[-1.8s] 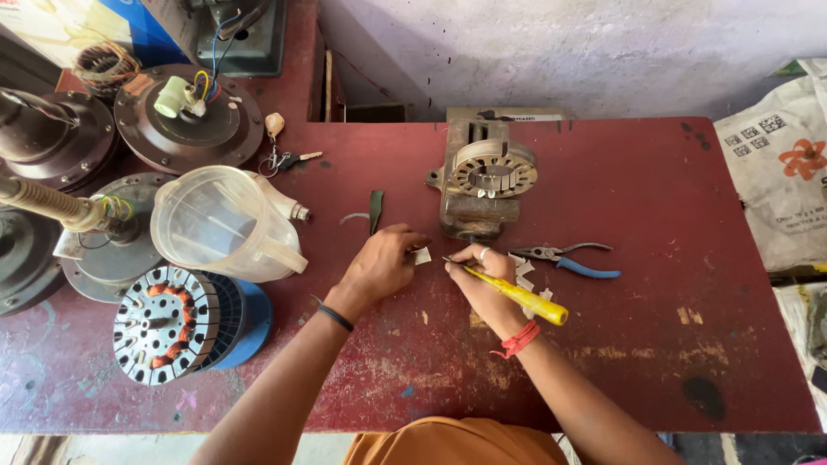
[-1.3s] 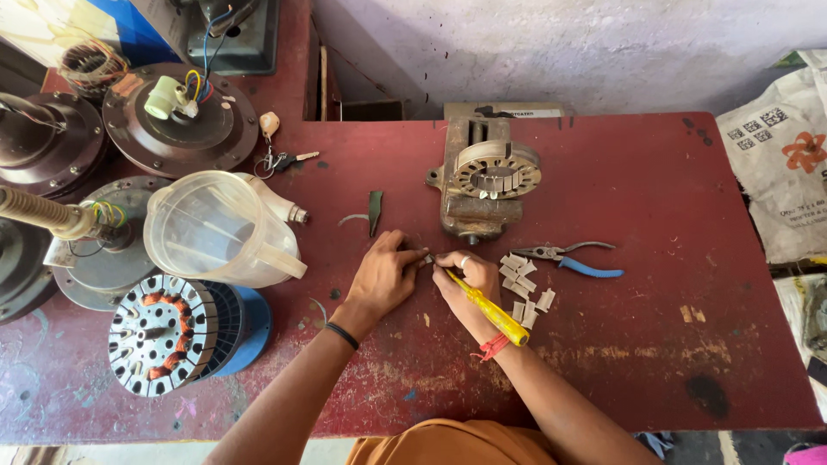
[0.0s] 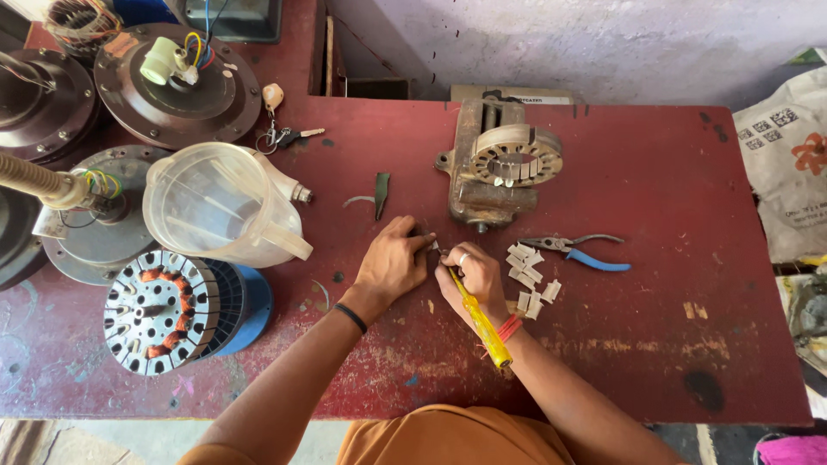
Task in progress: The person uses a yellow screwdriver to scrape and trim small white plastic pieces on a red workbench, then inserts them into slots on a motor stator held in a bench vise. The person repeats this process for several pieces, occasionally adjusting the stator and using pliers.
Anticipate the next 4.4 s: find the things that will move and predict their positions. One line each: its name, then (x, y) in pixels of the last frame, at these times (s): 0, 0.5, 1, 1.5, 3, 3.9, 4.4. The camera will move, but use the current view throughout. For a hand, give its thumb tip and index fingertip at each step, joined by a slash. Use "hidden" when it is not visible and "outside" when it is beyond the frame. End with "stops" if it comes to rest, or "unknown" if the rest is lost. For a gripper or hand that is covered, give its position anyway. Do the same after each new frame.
yellow screwdriver: (476, 311) (498, 309) (504, 310) (509, 291) (500, 294) (495, 307) (645, 232)
left hand: (421, 250)/(434, 236) (421, 250)/(421, 240) (418, 259)/(437, 240) (423, 256)/(430, 247) (420, 251)/(435, 248) (422, 252)/(439, 249) (436, 258)/(434, 237)
right hand: (441, 266)/(449, 264) (447, 266)/(454, 263) (449, 267)/(451, 263) (445, 270)/(445, 264) (443, 269)/(445, 263) (446, 281)/(452, 275) (623, 258)/(619, 259)

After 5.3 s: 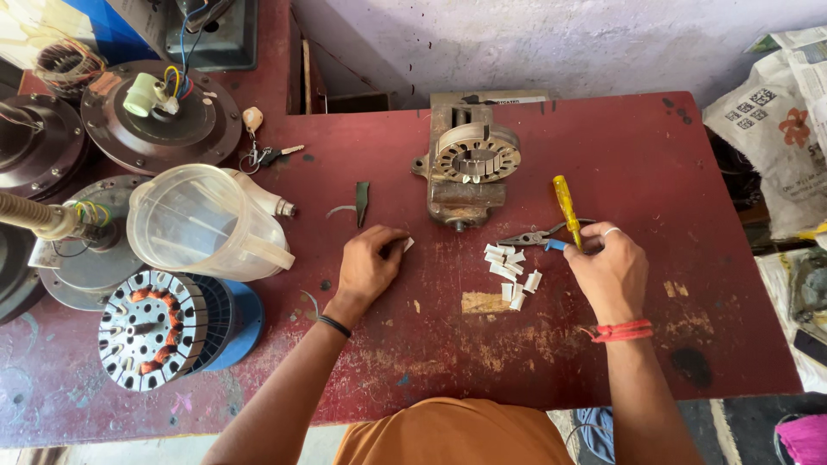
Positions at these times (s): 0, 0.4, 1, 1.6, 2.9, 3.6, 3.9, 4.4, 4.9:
yellow screwdriver: (572, 223) (569, 218) (573, 224) (483, 280) (465, 285) (484, 263) (480, 250) (478, 246) (563, 251)
left hand: (401, 243)/(404, 234) (407, 250)/(408, 240) (407, 254)/(409, 241) (410, 254)/(414, 239) (416, 253)/(416, 240) (403, 257)/(418, 241) (405, 257)/(415, 241) (400, 256)/(415, 242) (410, 263)/(413, 240)
right hand: (569, 247)/(584, 232) (550, 258)/(543, 246) (575, 263)/(584, 254) (433, 257)/(433, 251) (426, 256)/(433, 254) (429, 264)/(432, 259) (427, 263)/(431, 259) (427, 261)/(432, 257) (492, 247)/(491, 245)

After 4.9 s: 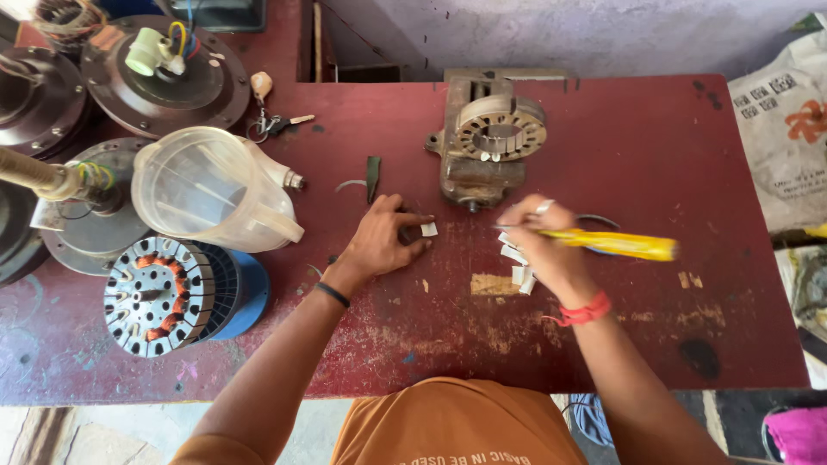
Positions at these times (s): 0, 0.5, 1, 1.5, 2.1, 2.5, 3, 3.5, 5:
yellow screwdriver: (584, 238) (608, 217) stops
small white plastic piece: (429, 229) (434, 211) (491, 213) (481, 226) (489, 225) (485, 225) (492, 196) (479, 164) (478, 155)
left hand: (425, 244)/(428, 221) (429, 209)/(426, 207) (486, 207)/(487, 200) (477, 214)/(475, 212) (479, 222)/(480, 210) (477, 216)/(478, 208) (480, 205)/(482, 189) (466, 167)/(444, 110) (473, 150)/(459, 120)
right hand: (510, 231)/(509, 229) (604, 236)/(617, 234) (483, 230)/(486, 210) (480, 233)/(484, 215) (488, 232)/(487, 215) (482, 238)/(485, 222) (491, 206)/(495, 191) (481, 171)/(486, 163) (475, 169)/(482, 152)

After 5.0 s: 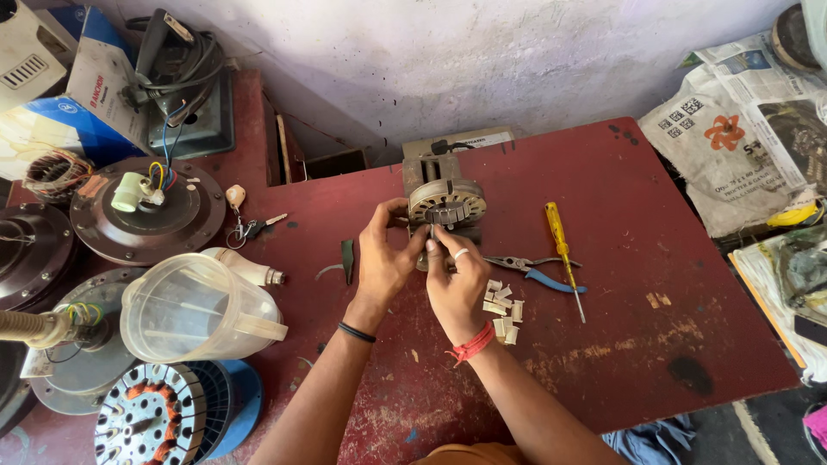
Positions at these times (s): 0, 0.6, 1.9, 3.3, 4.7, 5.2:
small white plastic piece: hidden hidden hidden hidden (485, 286) (422, 312)
left hand: (427, 227)/(409, 204) (427, 227)/(408, 205) (419, 266)/(429, 227) (434, 233)/(418, 204) (413, 283)/(407, 273) (410, 293)/(411, 273)
right hand: (432, 243)/(435, 226) (437, 242)/(439, 226) (436, 240)/(438, 227) (438, 250)/(443, 250) (492, 293)/(497, 285) (428, 314)/(427, 296)

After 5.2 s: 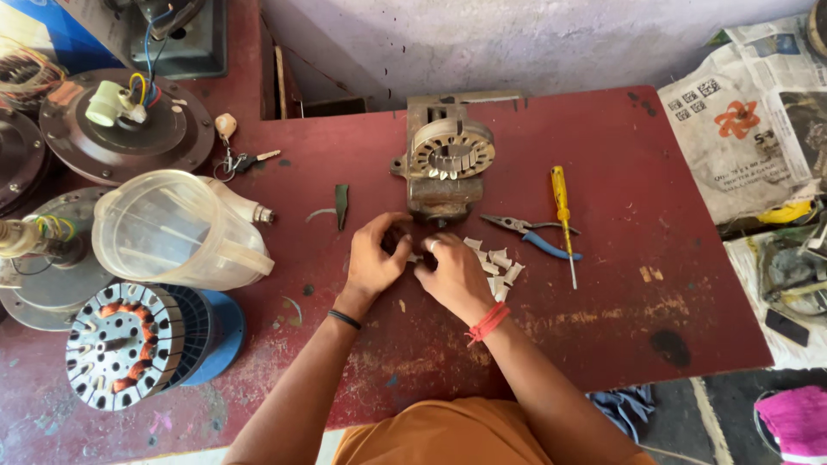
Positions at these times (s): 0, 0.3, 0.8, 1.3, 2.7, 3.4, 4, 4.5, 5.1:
yellow screwdriver: (565, 221) (565, 221) (565, 221) (565, 221) (565, 221) (565, 221) (565, 221) (577, 210) (595, 196)
left hand: (405, 238)/(407, 218) (405, 263)/(414, 242) (417, 215)/(388, 169) (440, 183)/(420, 148) (442, 180)/(436, 145) (446, 177)/(442, 152) (446, 184)/(440, 154) (427, 211)/(395, 154) (411, 261)/(414, 247)
right hand: (419, 262)/(421, 244) (492, 241)/(494, 228) (488, 218)/(510, 187) (448, 178)/(464, 149) (450, 175)/(464, 154) (456, 175)/(465, 155) (456, 175)/(466, 156) (517, 189)/(535, 160) (575, 236)/(569, 237)

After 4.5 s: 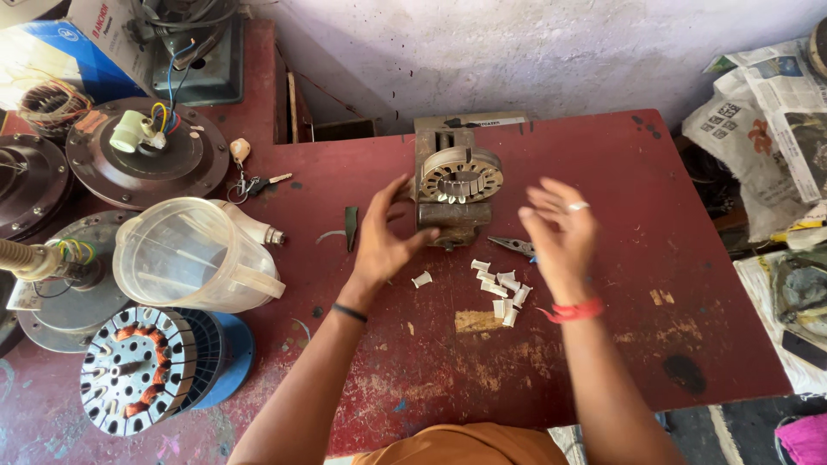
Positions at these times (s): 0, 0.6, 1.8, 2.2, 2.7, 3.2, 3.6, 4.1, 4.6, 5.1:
yellow screwdriver: (586, 230) (603, 217) (456, 296) (456, 294) (464, 281) (448, 297) (449, 291) (441, 299) (438, 298) (445, 294)
small white plastic piece: (421, 279) (419, 275) (395, 269) (394, 262) (391, 263) (389, 265) (389, 265) (390, 265) (389, 265) hidden
left hand: (435, 233)/(403, 176) (419, 282)/(422, 268) (391, 264)/(390, 254) (388, 258)/(389, 250) (387, 258)/(391, 250) (383, 261)/(391, 248) (383, 261)/(391, 250) (381, 263)/(389, 250) (383, 262)/(389, 250) (391, 259)/(388, 252)
right hand: (525, 212)/(542, 182) (584, 257)/(578, 259) (407, 268)/(407, 262) (407, 265)/(410, 263) (409, 267)/(409, 260) (403, 269)/(405, 265) (401, 261)/(405, 259) stops

